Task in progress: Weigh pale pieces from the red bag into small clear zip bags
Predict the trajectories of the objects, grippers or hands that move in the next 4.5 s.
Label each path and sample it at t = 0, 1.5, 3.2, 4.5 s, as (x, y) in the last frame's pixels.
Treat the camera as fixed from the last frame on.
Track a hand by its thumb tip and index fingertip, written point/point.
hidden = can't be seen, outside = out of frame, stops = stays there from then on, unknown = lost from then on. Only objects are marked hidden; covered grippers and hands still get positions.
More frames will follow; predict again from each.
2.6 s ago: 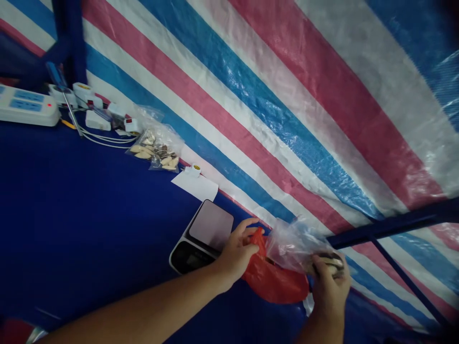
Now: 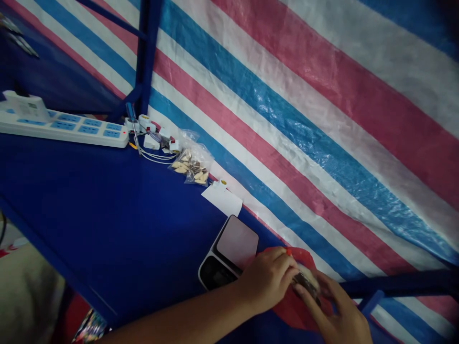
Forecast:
red plastic bag: (296, 291) (294, 297) (306, 291) (306, 291)
clear zip bags: (305, 280) (307, 271) (230, 285) (175, 226)
left hand: (297, 271)/(297, 275) (294, 275)/(298, 272) (201, 229)/(219, 233) (194, 224)/(201, 202)
right hand: (301, 290)/(310, 274) (315, 286)/(315, 273) unknown

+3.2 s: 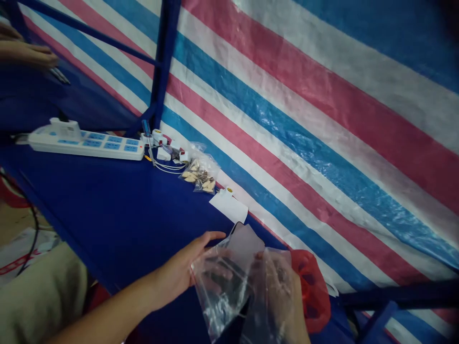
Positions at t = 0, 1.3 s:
clear zip bags: (240, 287) (187, 232)
left hand: (213, 234)/(228, 239) (204, 230)/(209, 210)

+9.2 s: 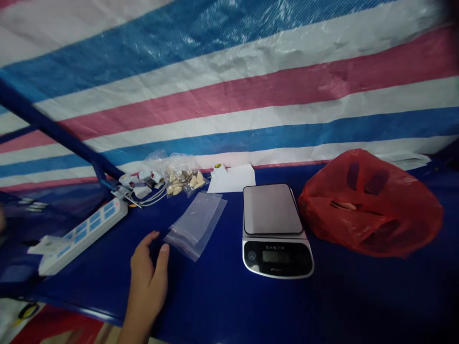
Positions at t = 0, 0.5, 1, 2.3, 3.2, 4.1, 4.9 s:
clear zip bags: (186, 178) (186, 178) (186, 178) (183, 177) (212, 160) (296, 175) (345, 178)
left hand: (168, 243)/(160, 232) (167, 242)/(159, 231) (186, 240)/(187, 218) (178, 165)/(162, 159) (193, 141)/(195, 143) (307, 98)/(294, 111) (395, 214)/(376, 188)

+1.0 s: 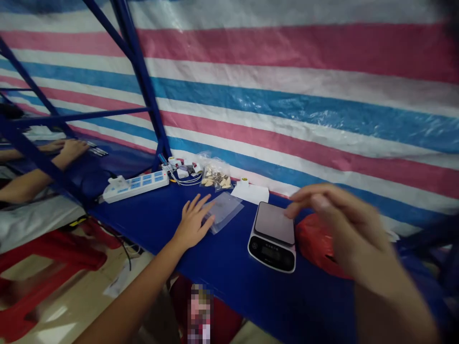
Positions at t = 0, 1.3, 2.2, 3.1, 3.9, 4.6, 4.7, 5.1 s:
red plastic bag: (319, 244) (319, 244) (319, 244) (319, 244) (337, 234) (312, 236) (313, 239) (316, 243)
clear zip bags: (217, 177) (215, 175) (256, 174) (301, 203) (329, 216) (356, 229) (350, 233) (342, 228)
left hand: (212, 216)/(215, 203) (217, 165)/(207, 156) (257, 161)/(253, 161) (319, 169)/(313, 170) (345, 236)/(341, 222) (313, 198)/(315, 200) (316, 200)/(317, 201) (321, 215)/(321, 204)
right hand: (313, 201)/(294, 207) (278, 215)/(273, 215) (277, 211)/(283, 197) (309, 203)/(296, 201) unknown

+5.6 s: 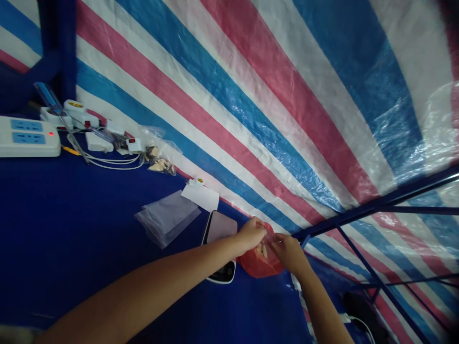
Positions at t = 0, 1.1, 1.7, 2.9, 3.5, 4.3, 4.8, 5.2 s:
clear zip bags: (270, 245) (291, 276) (144, 280) (146, 287) (147, 284) (147, 284) (147, 284) (152, 294)
left hand: (265, 234)/(265, 226) (263, 269)/(270, 244) (141, 268)/(149, 239) (132, 302)/(152, 251) (111, 273)/(113, 244) (130, 286)/(151, 254) (115, 278)/(109, 245) (139, 262)/(127, 258)
right hand: (271, 239)/(272, 246) (310, 275)/(305, 272) (197, 289)/(204, 269) (168, 309)/(194, 267) (168, 306)/(192, 267) (134, 298)/(158, 254) (178, 308)/(192, 276) (175, 309)/(187, 280)

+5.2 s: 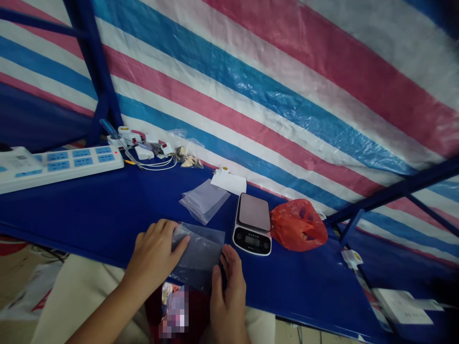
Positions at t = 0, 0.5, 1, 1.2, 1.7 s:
clear zip bags: (199, 255) (199, 256) (200, 259) (201, 244) (200, 242)
left hand: (187, 234)/(179, 233) (187, 233)/(181, 232) (190, 238)/(183, 232) (188, 236)/(183, 234) (183, 243)/(177, 243)
right hand: (220, 269)/(226, 249) (225, 263)/(231, 246) (214, 259)/(231, 238) (218, 243)/(215, 240) (219, 242)/(223, 231)

